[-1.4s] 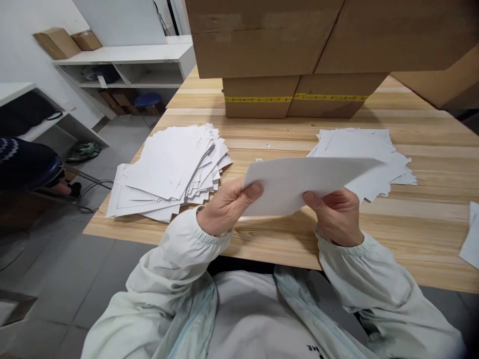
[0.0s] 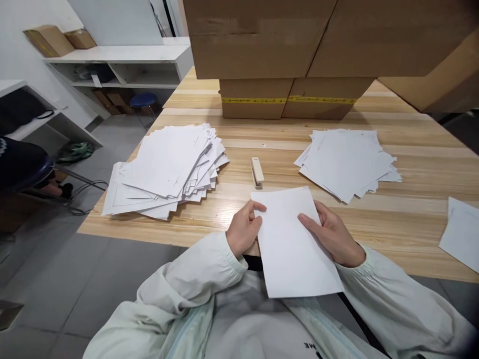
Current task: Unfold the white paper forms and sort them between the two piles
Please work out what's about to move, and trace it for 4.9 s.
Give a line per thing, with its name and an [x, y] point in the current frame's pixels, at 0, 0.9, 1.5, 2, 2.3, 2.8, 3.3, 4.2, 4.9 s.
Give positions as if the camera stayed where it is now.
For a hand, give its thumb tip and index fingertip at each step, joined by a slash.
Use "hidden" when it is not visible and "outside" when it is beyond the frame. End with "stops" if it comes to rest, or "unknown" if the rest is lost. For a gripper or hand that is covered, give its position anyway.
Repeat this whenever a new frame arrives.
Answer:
white paper forms: [294, 239] [285, 225] [271, 215] [362, 151] [344, 158] stops
white paper forms: [166, 160] [166, 160] [166, 160] [166, 160] [166, 160] [164, 161] [245, 199] [263, 212] [265, 215]
right hand: [299, 211]/[297, 198] [239, 149]/[236, 154] [300, 182]/[293, 173] [363, 149]/[372, 149] unknown

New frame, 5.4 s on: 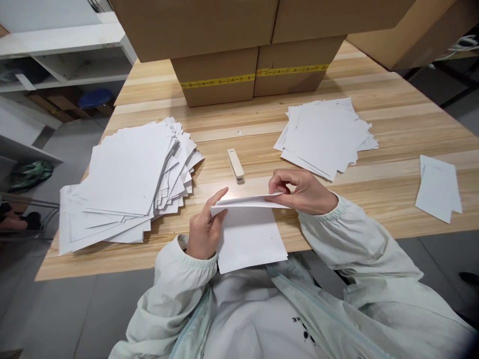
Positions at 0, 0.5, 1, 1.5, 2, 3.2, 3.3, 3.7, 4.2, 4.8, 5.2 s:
white paper forms: [249, 227] [247, 224] [248, 233] [249, 234] [244, 226] [232, 206] [228, 208] [236, 213] [242, 212] [242, 207] [243, 206]
left hand: [225, 210]/[225, 191] [229, 211]/[225, 203] [233, 216]/[232, 204] [236, 219]/[232, 201] [229, 214]/[222, 196] [205, 196]/[210, 191] [205, 195]/[210, 192] [206, 197]/[215, 193] [216, 202]/[230, 197] [223, 200]/[230, 183] [215, 202]/[231, 190]
right hand: [263, 197]/[276, 196] [268, 180]/[274, 182] [273, 201]/[285, 191] [267, 205]/[277, 187] [271, 177]/[270, 174] [320, 139]/[299, 162] unknown

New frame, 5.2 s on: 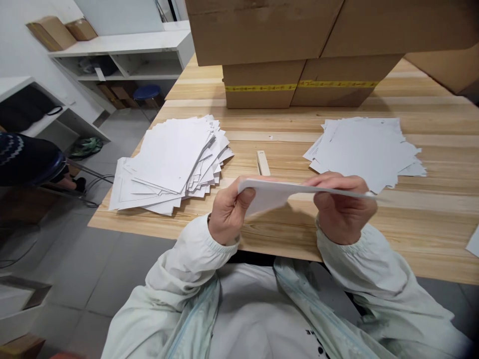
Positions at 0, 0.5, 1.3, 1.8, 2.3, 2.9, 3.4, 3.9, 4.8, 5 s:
white paper forms: [281, 191] [284, 195] [287, 184] [285, 184] [298, 219] [304, 219] [293, 215] [284, 227] [359, 155] [356, 155]
left hand: [251, 187]/[262, 182] [258, 185]/[264, 179] [249, 171]/[251, 163] [257, 174]/[256, 165] [271, 203]/[270, 185] [267, 202]/[271, 196] [267, 196]/[263, 187] [265, 199]/[259, 188] [188, 181]/[178, 170] [189, 180]/[177, 168]
right hand: [311, 192]/[314, 188] [299, 193]/[303, 191] [285, 196]/[285, 189] [280, 197]/[281, 190] [316, 194]/[320, 175] [312, 189]/[315, 175] [288, 144]/[281, 142] [246, 143]/[241, 139] [366, 161]/[397, 149] [381, 162]/[420, 137]

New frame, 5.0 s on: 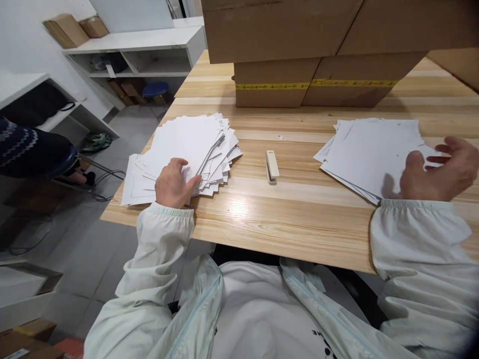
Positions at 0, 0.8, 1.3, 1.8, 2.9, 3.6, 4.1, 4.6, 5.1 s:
white paper forms: [183, 150] [184, 150] [187, 160] [267, 200] [267, 209] [267, 201] [259, 192] [260, 195] [283, 181]
left hand: [197, 178]/[186, 165] [175, 166]/[172, 177] [180, 175]/[180, 176] [258, 220]/[255, 196] [252, 198]/[239, 179] [243, 187]/[237, 176] [242, 187]/[245, 185] [241, 185]/[243, 184] [254, 190]/[261, 188]
right hand: [396, 165]/[441, 139] [319, 173]/[311, 169] [302, 183]/[297, 179] [280, 196]/[276, 199] [294, 186]/[305, 166] [284, 199]/[280, 195] unknown

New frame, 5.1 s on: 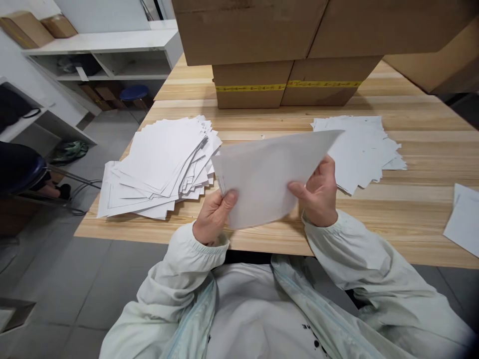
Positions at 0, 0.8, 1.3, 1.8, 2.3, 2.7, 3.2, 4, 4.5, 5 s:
white paper forms: [266, 179] [277, 165] [277, 166] [281, 177] [277, 190] [286, 226] [284, 213] [274, 228] [348, 131] [346, 149]
left hand: [237, 190]/[245, 188] [251, 176]/[250, 166] [252, 177]/[248, 167] [255, 180]/[252, 172] [256, 186]/[248, 170] [256, 220]/[254, 211] [259, 202]/[264, 197] [254, 211]/[254, 207] [215, 179]/[215, 169] [177, 169]/[163, 157]
right hand: [287, 186]/[297, 162] [287, 183]/[292, 175] [280, 189]/[288, 179] [281, 189]/[287, 178] [296, 180]/[303, 162] [299, 201]/[301, 179] [303, 180]/[305, 162] [247, 141]/[243, 132] [343, 151]/[340, 155] [367, 151]/[387, 129]

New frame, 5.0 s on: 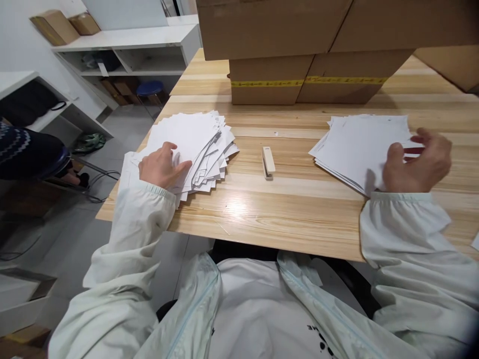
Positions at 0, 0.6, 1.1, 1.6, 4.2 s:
white paper forms: [181, 145] [181, 143] [209, 111] [274, 194] [283, 199]
left hand: [190, 161]/[177, 149] [195, 157]/[191, 130] [195, 121]/[196, 117] [255, 188]/[231, 160] [253, 186]/[260, 182]
right hand: [388, 151]/[414, 128] [350, 153]/[350, 140] [340, 151]/[329, 148] [289, 186]/[288, 189] [307, 167]/[302, 175]

